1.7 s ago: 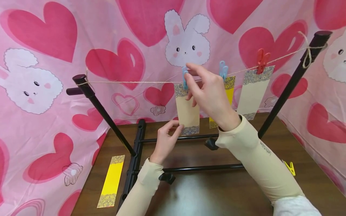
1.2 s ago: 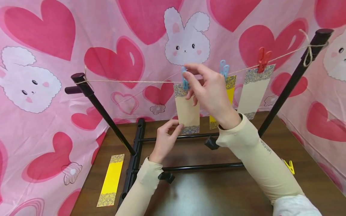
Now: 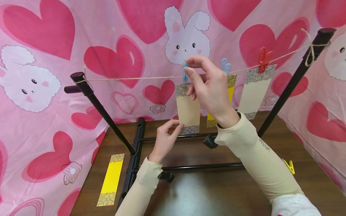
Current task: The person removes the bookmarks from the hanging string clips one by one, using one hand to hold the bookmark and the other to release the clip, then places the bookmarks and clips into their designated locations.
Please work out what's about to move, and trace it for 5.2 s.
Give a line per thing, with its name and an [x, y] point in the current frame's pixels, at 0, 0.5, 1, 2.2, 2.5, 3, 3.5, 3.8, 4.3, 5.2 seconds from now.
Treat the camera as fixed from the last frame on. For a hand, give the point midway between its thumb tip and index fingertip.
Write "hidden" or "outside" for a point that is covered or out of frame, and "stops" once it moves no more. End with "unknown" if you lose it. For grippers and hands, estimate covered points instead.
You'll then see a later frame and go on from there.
beige bookmark with patterned ends: [188, 110] [188, 110] [188, 110] [187, 111] [186, 111] [186, 113] [186, 114] [186, 115] [185, 118] [181, 121]
light blue clothespin: [185, 72] [185, 67] [187, 65] [196, 79] [200, 83] [205, 89] [209, 92] [213, 94] [222, 99] [235, 109]
left hand: [184, 125] [184, 125] [184, 125] [182, 127] [181, 128] [181, 130] [180, 131] [179, 132] [178, 134] [175, 137]
right hand: [185, 66] [186, 61] [189, 60] [198, 77] [201, 81] [206, 87] [211, 92] [215, 93] [224, 99] [238, 108]

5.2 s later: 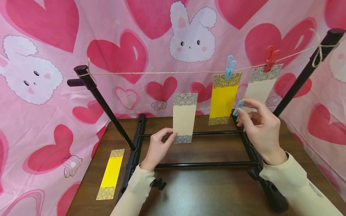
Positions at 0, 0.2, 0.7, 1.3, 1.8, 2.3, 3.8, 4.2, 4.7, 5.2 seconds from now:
beige bookmark with patterned ends: [184, 119] [183, 119] [178, 121] [174, 123] [171, 124] [167, 126] [149, 133] [144, 133] [136, 135] [129, 137]
light blue clothespin: [238, 108] [240, 110] [245, 112] [254, 116] [257, 119] [261, 123] [274, 131] [276, 132] [280, 133] [283, 134]
left hand: [177, 135] [176, 135] [172, 137] [168, 138] [165, 140] [160, 142] [144, 148] [140, 148] [135, 150] [128, 152]
right hand: [242, 107] [243, 109] [249, 112] [259, 115] [262, 119] [266, 122] [279, 128] [282, 129] [286, 130] [289, 131]

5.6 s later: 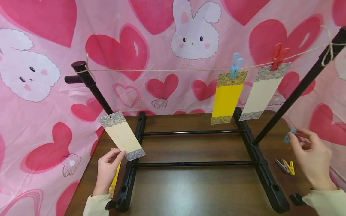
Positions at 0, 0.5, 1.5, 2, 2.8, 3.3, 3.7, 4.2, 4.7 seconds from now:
beige bookmark with patterned ends: [123, 137] [116, 141] [104, 146] [102, 151] [106, 157] [109, 167] [109, 169] stops
light blue clothespin: [290, 136] [293, 138] [294, 140] [295, 141] [295, 145] [294, 145] [294, 145] [297, 150] [295, 161]
left hand: [123, 152] [116, 157] [103, 163] [98, 167] [98, 171] [97, 179] [97, 181] stops
right hand: [296, 133] [299, 135] [301, 137] [302, 139] [303, 142] [301, 143] [301, 142] [304, 147] [301, 156]

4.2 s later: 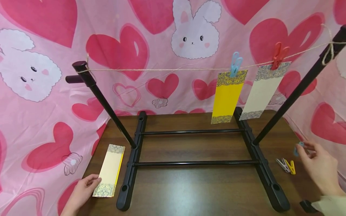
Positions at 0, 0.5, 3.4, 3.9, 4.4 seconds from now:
light blue clothespin: [298, 149] [296, 161] hidden hidden [303, 173]
left hand: [99, 181] [99, 181] [102, 179] [103, 179] [102, 174]
right hand: [305, 146] [302, 155] unknown

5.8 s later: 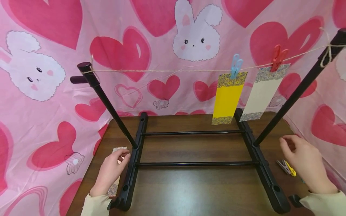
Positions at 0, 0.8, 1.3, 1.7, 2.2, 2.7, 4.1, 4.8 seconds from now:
left hand: [128, 156] [145, 147] [157, 138] [168, 133] [179, 129] [190, 124] [216, 112] [221, 109]
right hand: [285, 141] [274, 131] [276, 122] [278, 112] [271, 101] [260, 88] [240, 61] [236, 58]

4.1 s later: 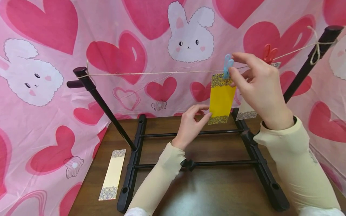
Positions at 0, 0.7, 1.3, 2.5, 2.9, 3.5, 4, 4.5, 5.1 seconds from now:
yellow bookmark with patterned ends: [222, 99] [223, 100] [223, 101] [219, 101] [218, 102] [216, 105] [211, 108] [205, 111] [203, 117]
light blue clothespin: [228, 67] [227, 66] [227, 67] [226, 67] [224, 65] [223, 65] [222, 79] [223, 92] [226, 101]
left hand: [212, 112] [216, 109] [213, 109] [210, 110] [209, 111] [207, 114] [203, 116] [197, 120] [194, 125]
right hand: [231, 61] [227, 58] [228, 60] [228, 60] [227, 59] [227, 62] [224, 78] [225, 93] [230, 102]

